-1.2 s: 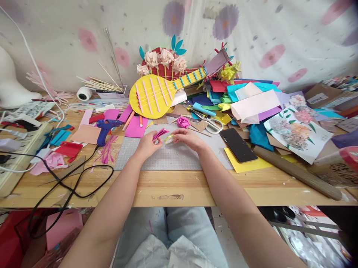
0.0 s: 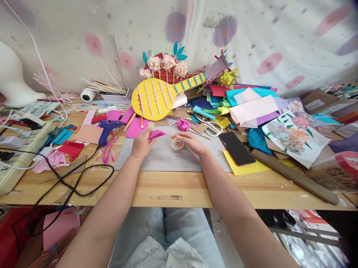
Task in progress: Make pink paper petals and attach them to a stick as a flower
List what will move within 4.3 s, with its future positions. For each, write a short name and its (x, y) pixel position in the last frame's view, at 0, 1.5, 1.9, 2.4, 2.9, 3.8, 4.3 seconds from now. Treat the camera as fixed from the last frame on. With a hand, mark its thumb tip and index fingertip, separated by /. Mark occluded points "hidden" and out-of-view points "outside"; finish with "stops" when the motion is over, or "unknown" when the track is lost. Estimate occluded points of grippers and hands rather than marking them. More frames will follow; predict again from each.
small clear tape roll: (177, 144) hidden hidden hidden hidden (166, 138) (163, 137)
left hand: (158, 136)/(155, 134) (162, 130)/(161, 136) (159, 129)/(159, 138) (161, 136)/(164, 139) (163, 136)/(159, 140) (166, 136)/(162, 138) (166, 138)/(161, 132)
right hand: (176, 136)/(172, 139) (163, 137)/(160, 136) (162, 138)/(159, 136) (160, 145)/(157, 142) (165, 144)/(155, 142) (160, 148)/(163, 127) (160, 149)/(161, 129)

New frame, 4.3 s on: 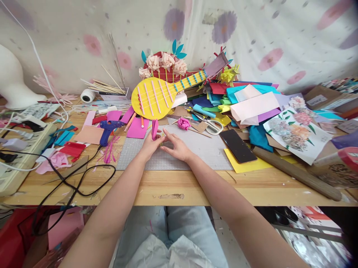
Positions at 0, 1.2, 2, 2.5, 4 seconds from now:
small clear tape roll: (163, 136) (163, 146) (160, 140) stops
white-handled scissors: (209, 124) (209, 124) (212, 117) (190, 140) (186, 134)
left hand: (166, 137)/(161, 132) (165, 141)/(165, 139) (163, 136)/(161, 133) stops
right hand: (161, 148)/(161, 128) (187, 107)/(179, 119) (216, 118)/(220, 114) (188, 145)/(195, 144) (183, 140)/(191, 139)

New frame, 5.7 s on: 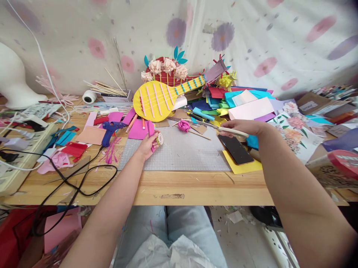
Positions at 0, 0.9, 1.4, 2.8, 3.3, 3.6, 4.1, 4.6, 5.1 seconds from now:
small clear tape roll: (159, 139) (162, 141) (161, 140) (162, 139) (162, 140) (163, 140) (162, 140) (166, 141) (168, 137)
white-handled scissors: (223, 129) (194, 138) (202, 120) (205, 124) stops
right hand: (218, 134)/(224, 135) (195, 145)/(197, 146) (204, 126)/(208, 123) (107, 152)/(105, 147) (111, 151)/(114, 141) (107, 146)/(114, 138) (162, 143)/(165, 132) (162, 144)/(162, 135) (165, 140)/(163, 131)

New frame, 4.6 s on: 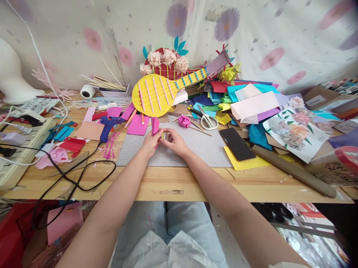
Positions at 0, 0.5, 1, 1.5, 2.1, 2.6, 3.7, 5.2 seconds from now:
folded pink paper strip: (155, 128) (153, 127) (151, 127) (155, 127) (166, 137) (168, 139) (164, 133) (163, 132)
small clear tape roll: (166, 136) (168, 132) (165, 135) (169, 134) (178, 131) (183, 130) (178, 137) (182, 136)
left hand: (165, 129)/(164, 130) (163, 127)/(162, 127) (163, 126)/(162, 128) (166, 128)/(166, 129) (172, 140)/(172, 144) (170, 136)/(174, 141) (167, 133)/(171, 132) (166, 130)/(169, 131)
right hand: (161, 140)/(161, 130) (165, 136)/(162, 127) (162, 134)/(160, 130) (166, 134)/(166, 133) (170, 136)/(178, 128) (173, 134)/(182, 127) (170, 139)/(169, 138) (174, 137)/(175, 138)

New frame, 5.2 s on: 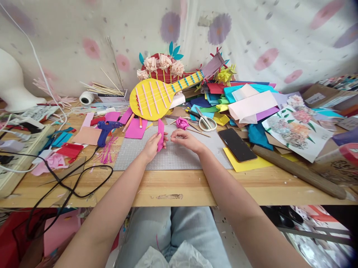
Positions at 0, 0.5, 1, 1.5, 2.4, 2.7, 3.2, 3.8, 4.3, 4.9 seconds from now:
folded pink paper strip: (161, 135) (166, 138) (169, 136) (171, 131) (168, 137) (168, 135) (170, 133) (161, 136) stops
small clear tape roll: (179, 138) (177, 133) (181, 130) (183, 129) (180, 130) (185, 129) (183, 131) (179, 135) (175, 138) (176, 138)
left hand: (163, 133)/(167, 134) (170, 137)/(170, 140) (170, 138)/(171, 141) (169, 141)/(169, 145) (171, 136)/(171, 140) (167, 139)/(169, 143) (166, 138)/(164, 139) (164, 134)/(166, 136) stops
right hand: (171, 140)/(173, 141) (168, 136)/(177, 128) (172, 132)/(181, 125) (173, 133)/(181, 126) (170, 134)/(179, 126) (175, 130)/(183, 125) (178, 132)/(183, 126) unknown

